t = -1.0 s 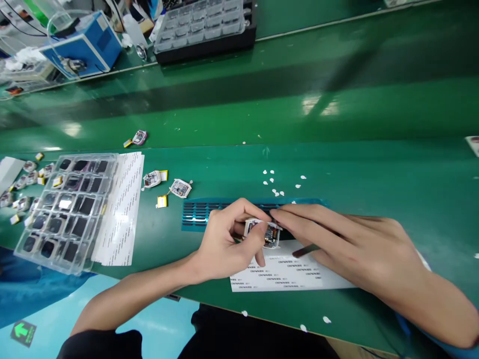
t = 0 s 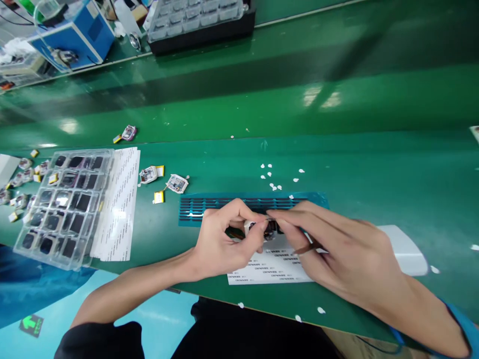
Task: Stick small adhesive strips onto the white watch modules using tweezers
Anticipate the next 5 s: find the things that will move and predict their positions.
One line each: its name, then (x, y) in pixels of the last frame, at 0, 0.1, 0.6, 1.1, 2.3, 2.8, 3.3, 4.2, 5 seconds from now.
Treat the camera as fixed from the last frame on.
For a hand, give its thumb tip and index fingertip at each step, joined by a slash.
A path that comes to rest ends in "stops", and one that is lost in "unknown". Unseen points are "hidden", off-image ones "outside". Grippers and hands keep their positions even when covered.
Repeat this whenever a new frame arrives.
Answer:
white watch module with battery: (262, 229) (264, 234) (291, 261) hidden (281, 227) (281, 228) (278, 236) (325, 240) (244, 186)
metal tweezers: (308, 247) (312, 236) hidden (427, 246) (378, 224) (372, 221) (376, 234) outside (330, 267)
small black adhesive strip: hidden hidden hidden hidden hidden hidden hidden (357, 198) (254, 202)
left hand: (267, 224)/(261, 228) (270, 228)/(264, 232) (301, 264)/(302, 256) (285, 260)/(290, 270) (285, 245)/(295, 216) (283, 246)/(294, 217) (274, 234)/(290, 220) (318, 234)/(324, 235) (252, 190)/(233, 195)
right hand: (291, 225)/(269, 219) (282, 222)/(274, 226) (456, 224)/(351, 247) (371, 235)/(354, 250) (323, 212)/(312, 230) (314, 213)/(303, 236) (324, 222)/(307, 234) (409, 221)/(394, 216) (312, 236)/(291, 226)

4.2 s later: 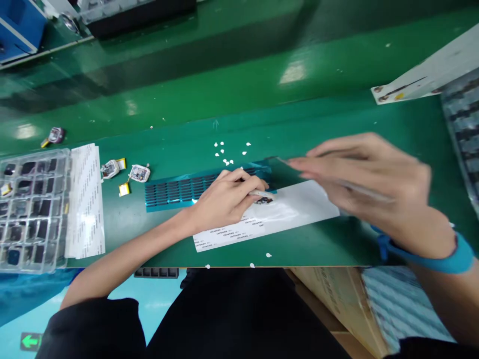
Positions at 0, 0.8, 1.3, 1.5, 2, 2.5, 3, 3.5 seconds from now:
white watch module with battery: (262, 197) (182, 162) (184, 169) (189, 173) (193, 177) (196, 169) (155, 115) (128, 110)
metal tweezers: (341, 182) (238, 210) (236, 214) (234, 215) (236, 214) (243, 209) (248, 208) hidden
small black adhesive strip: (272, 158) (190, 174) (189, 180) (191, 184) hidden hidden hidden hidden
left hand: (259, 194)/(265, 195) (194, 165)/(182, 173) (197, 170)/(181, 179) (200, 171)/(186, 183) (206, 176)/(192, 187) (205, 170)/(201, 160) (161, 123)/(157, 113) (140, 182)/(142, 167)
right hand: (309, 169)/(287, 165) (239, 194)/(202, 183) (239, 199)/(197, 190) (233, 201)/(196, 188) (232, 201)/(196, 189) (239, 194)/(204, 182) (241, 193)/(210, 182) unknown

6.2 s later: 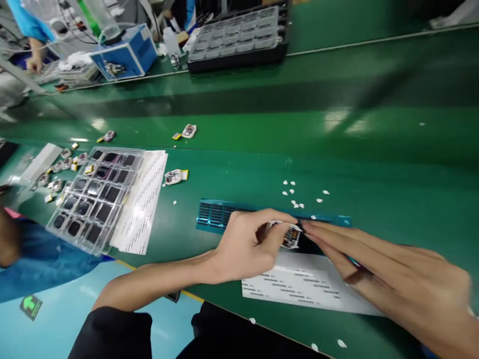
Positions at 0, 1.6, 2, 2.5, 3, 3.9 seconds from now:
white watch module with battery: (288, 235) (342, 351) (330, 312) (331, 304) (337, 311) (315, 255)
metal tweezers: (352, 261) outside (449, 312) (435, 300) outside (427, 265)
left hand: (291, 227)/(300, 228) outside/(324, 337) (318, 308)/(317, 302) (328, 307)/(324, 299) (338, 316)/(328, 307) (327, 279)/(334, 239)
right hand: (331, 242)/(324, 227) outside (423, 295)/(388, 311) (398, 283)/(378, 307) (439, 286)/(405, 295) (364, 242)/(350, 261)

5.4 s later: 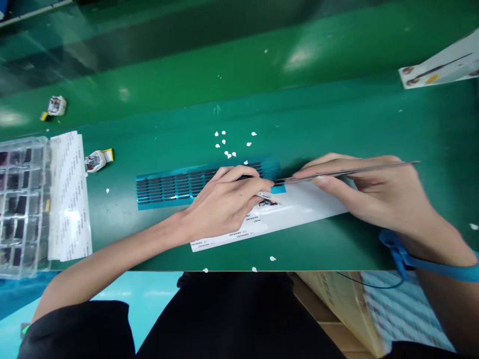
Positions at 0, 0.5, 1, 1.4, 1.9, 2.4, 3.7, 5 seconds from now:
white watch module with battery: (266, 199) (263, 199) (127, 155) (132, 156) (131, 161) (112, 159) (68, 104) (68, 104)
white watch module with battery: (95, 161) (95, 161) (95, 161) (95, 161) (95, 161) (95, 161) (67, 163) (217, 197)
metal tweezers: (346, 173) (331, 178) (307, 186) (272, 230) (256, 226) (251, 212) (253, 217) (251, 224)
small black adhesive strip: hidden hidden (245, 137) (208, 173) (200, 177) hidden hidden hidden
left hand: (257, 194)/(270, 193) (253, 193)/(267, 196) (190, 153)/(199, 160) (193, 154)/(180, 165) (199, 165)/(187, 173) (198, 161)/(188, 149) (86, 167)/(85, 161) (224, 197)/(229, 191)

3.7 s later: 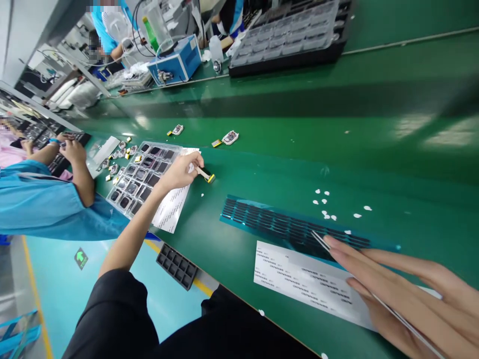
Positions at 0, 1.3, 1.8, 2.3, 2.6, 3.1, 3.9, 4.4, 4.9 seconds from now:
white watch module with battery: (195, 168) (320, 253) (309, 248) (306, 247) (309, 251) (306, 247) (314, 259) (317, 276) (329, 289)
metal tweezers: (378, 299) (370, 304) (384, 284) (411, 289) (381, 292) (362, 282) (380, 287) (432, 314) outside
left hand: (199, 173)/(201, 169) (333, 258)/(335, 254) (311, 248)/(329, 247) (317, 245)/(328, 252) (319, 249)/(329, 254) (314, 243)/(323, 244) (327, 264)/(305, 259) (340, 287)/(338, 276) (318, 290)/(329, 299)
right hand: (356, 270)/(338, 253) (348, 257)/(337, 253) (348, 255)/(330, 253) (357, 254)/(350, 248) (342, 252)/(333, 247) (354, 254)/(339, 237) (345, 263)/(326, 251) (393, 258)/(366, 279) (466, 327)/(416, 347)

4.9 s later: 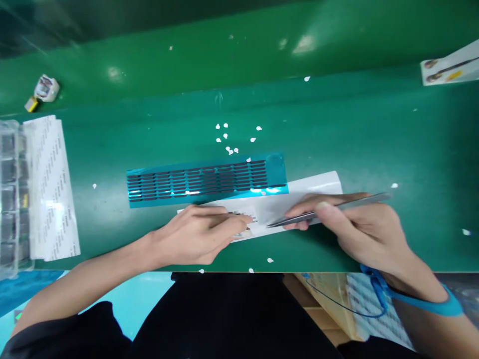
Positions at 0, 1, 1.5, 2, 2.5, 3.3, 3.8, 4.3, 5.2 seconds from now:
white watch module with battery: (241, 221) (225, 221) (224, 207) (225, 208) (223, 208) (268, 204) (278, 211) (198, 148) (198, 166)
metal tweezers: (329, 209) (343, 207) (291, 184) (292, 184) (298, 192) (359, 177) (442, 183) (369, 210) (266, 249)
small black adhesive strip: hidden hidden hidden hidden hidden hidden (295, 152) (258, 164) (198, 185)
left hand: (232, 229)/(243, 229) (234, 222)/(247, 213) (225, 223)/(241, 193) (227, 227)/(240, 193) (224, 215)/(240, 196) (258, 202)/(267, 202) (261, 206)/(268, 213) (195, 144)/(198, 163) (208, 161)/(196, 175)
right hand: (316, 207)/(294, 232) (333, 197)/(310, 207) (261, 179)/(241, 195) (259, 177)/(243, 203) (258, 193)/(238, 205) (327, 176)/(315, 191) (341, 170)/(354, 169) unknown

